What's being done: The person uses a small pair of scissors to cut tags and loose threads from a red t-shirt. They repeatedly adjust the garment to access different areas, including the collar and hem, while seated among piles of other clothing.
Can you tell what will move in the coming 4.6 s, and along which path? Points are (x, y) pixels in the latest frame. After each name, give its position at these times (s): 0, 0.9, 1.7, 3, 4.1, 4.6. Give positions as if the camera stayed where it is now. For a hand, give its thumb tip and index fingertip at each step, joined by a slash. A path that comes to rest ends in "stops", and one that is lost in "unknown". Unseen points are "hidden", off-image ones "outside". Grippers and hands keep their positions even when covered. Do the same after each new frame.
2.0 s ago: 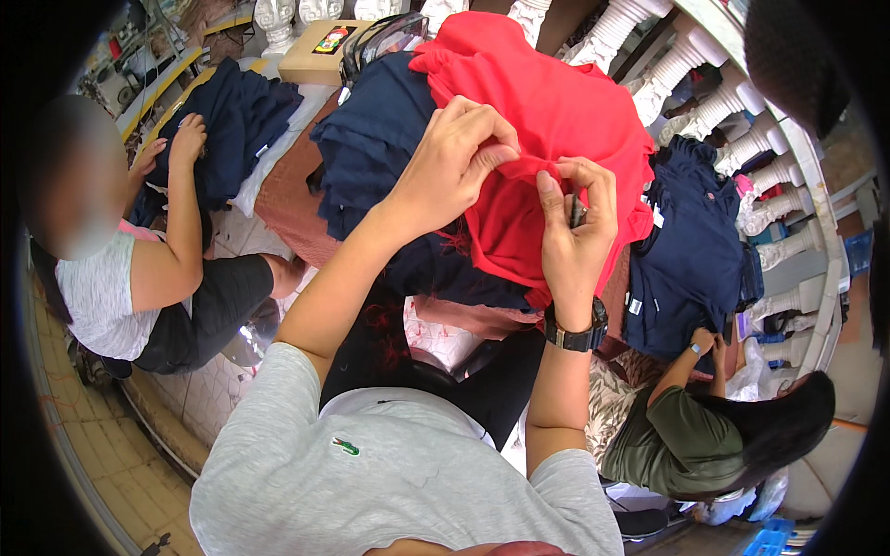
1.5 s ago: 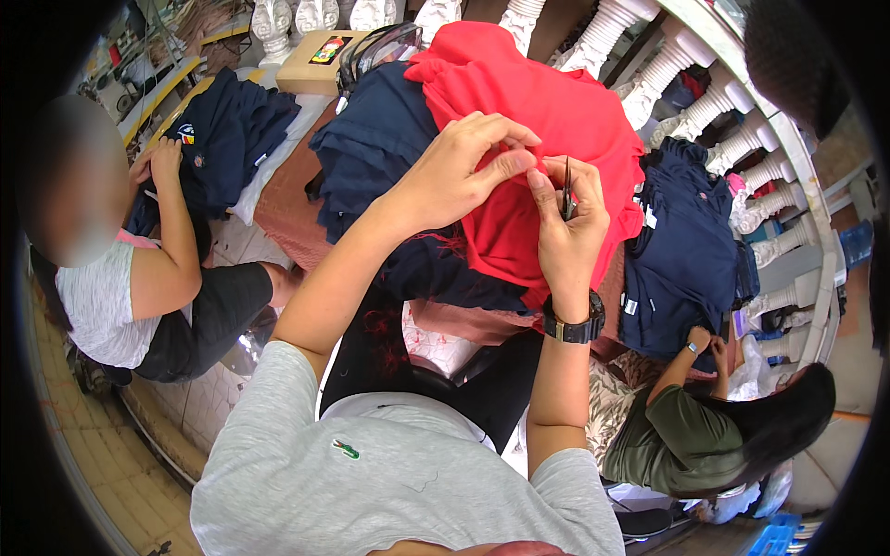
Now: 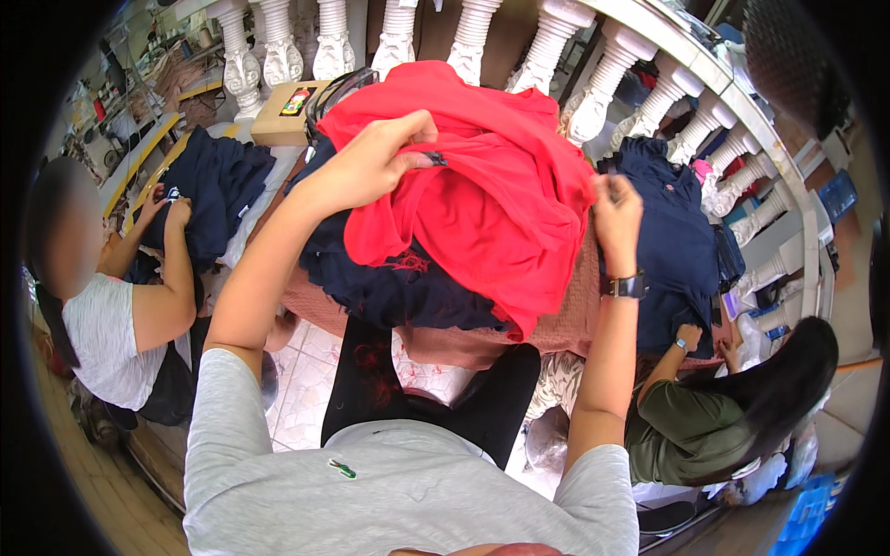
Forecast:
red t-shirt: (480, 181) (455, 189) (464, 183) (464, 188) (453, 185) (455, 175)
small black scissors: (610, 189) (599, 232) (518, 288) (476, 278) (552, 309) (572, 277)
left hand: (425, 158)/(423, 140) (451, 326)/(451, 317) (485, 222)/(484, 216) (454, 236)/(453, 231) (416, 237)/(393, 193) (347, 215)/(352, 196)
right hand: (590, 179)/(595, 184) (570, 223)/(581, 224) (489, 268)/(488, 257) (487, 251)/(457, 263) (515, 279)/(526, 283) (555, 261)/(557, 245)

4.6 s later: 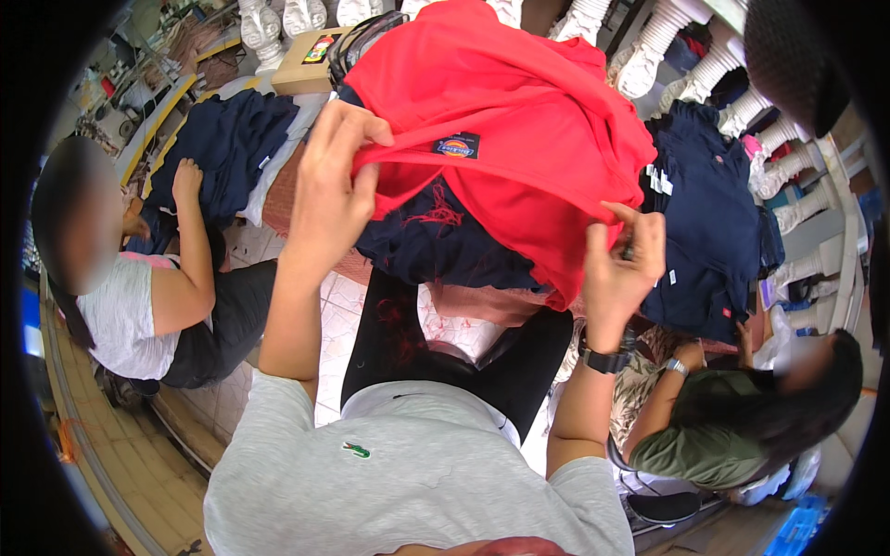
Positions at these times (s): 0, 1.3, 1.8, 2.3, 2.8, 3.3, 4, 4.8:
red t-shirt: (501, 118) (503, 115) (533, 128) (502, 111) (523, 121) (526, 99) (493, 113) (489, 110)
small black scissors: (626, 247) (670, 211) (721, 192) (664, 113) (651, 168) (637, 171) (603, 179) (528, 260)
left hand: (372, 161)/(377, 139) (270, 39)/(260, 37) (327, 106)/(374, 73) (319, 93)/(340, 73) (520, 59)/(496, 55) (456, 10)/outside (467, 159)/(437, 76) (487, 150)/(487, 137)
right hand: (609, 227)/(613, 209) (627, 188)/(638, 176) (706, 174)/(708, 151) (630, 119)/(638, 87) (626, 157)/(631, 160) (653, 54)/(658, 52) (563, 151)/(564, 140) (483, 227)/(491, 224)

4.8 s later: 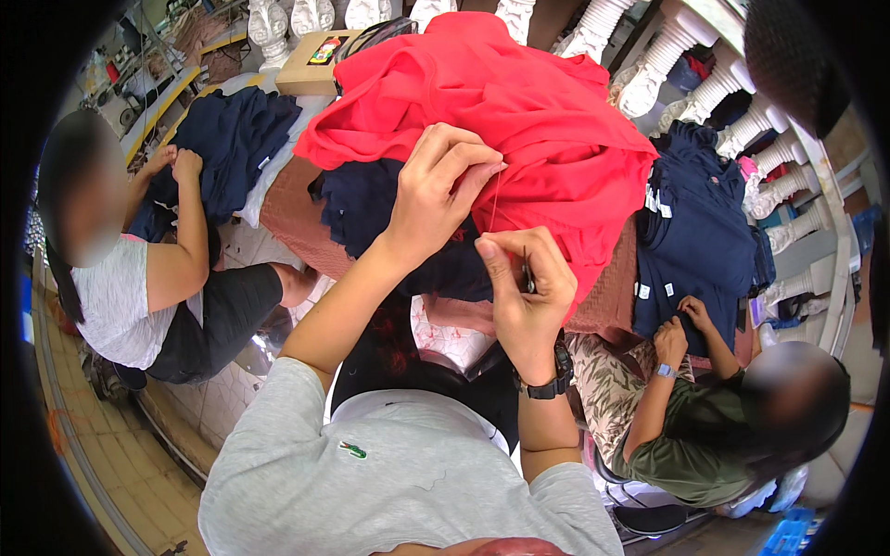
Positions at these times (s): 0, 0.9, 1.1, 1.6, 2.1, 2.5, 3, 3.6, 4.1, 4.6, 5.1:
small black scissors: (528, 278) (497, 199) (497, 196) (526, 208) (549, 207) (517, 226) (488, 220) (475, 251) (469, 240) (491, 255) (473, 250)
left hand: (492, 167)/(493, 155) (481, 161)/(480, 166) (479, 165)/(478, 169) (471, 184)/(444, 150) (460, 173)/(457, 148) (458, 190)/(462, 166) (454, 187)/(448, 178) (447, 196)/(441, 198) (453, 208)/(449, 212) (456, 218)/(437, 180) (458, 217)/(450, 216)
right hand: (485, 244)/(493, 241) (512, 165)/(480, 207) (510, 161)/(484, 205) (499, 179)/(511, 141) (516, 170)/(526, 163) (486, 203)/(492, 206) (470, 229)/(468, 239) (491, 217)/(451, 254) (479, 205)/(450, 251) (509, 223)/(474, 270) (493, 211)/(452, 260)

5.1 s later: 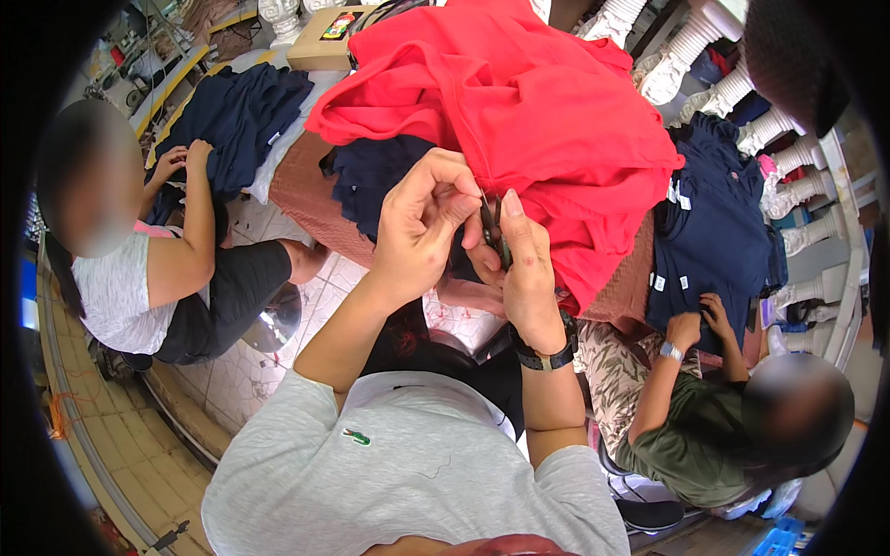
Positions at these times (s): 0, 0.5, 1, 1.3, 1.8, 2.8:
small black scissors: (494, 234) (499, 237) (481, 218) (489, 229) (501, 246) hidden
left hand: (479, 198)/(471, 197) (473, 189)/(465, 171) (466, 188)/(462, 190) (471, 191)/(467, 196) (482, 195)/(466, 172) (432, 233)/(433, 237)
right hand: (517, 194)/(471, 243) (519, 200)/(485, 260) (498, 187)/(464, 238) (485, 181)/(474, 241) (521, 215)/(479, 255) (489, 241)/(501, 259)

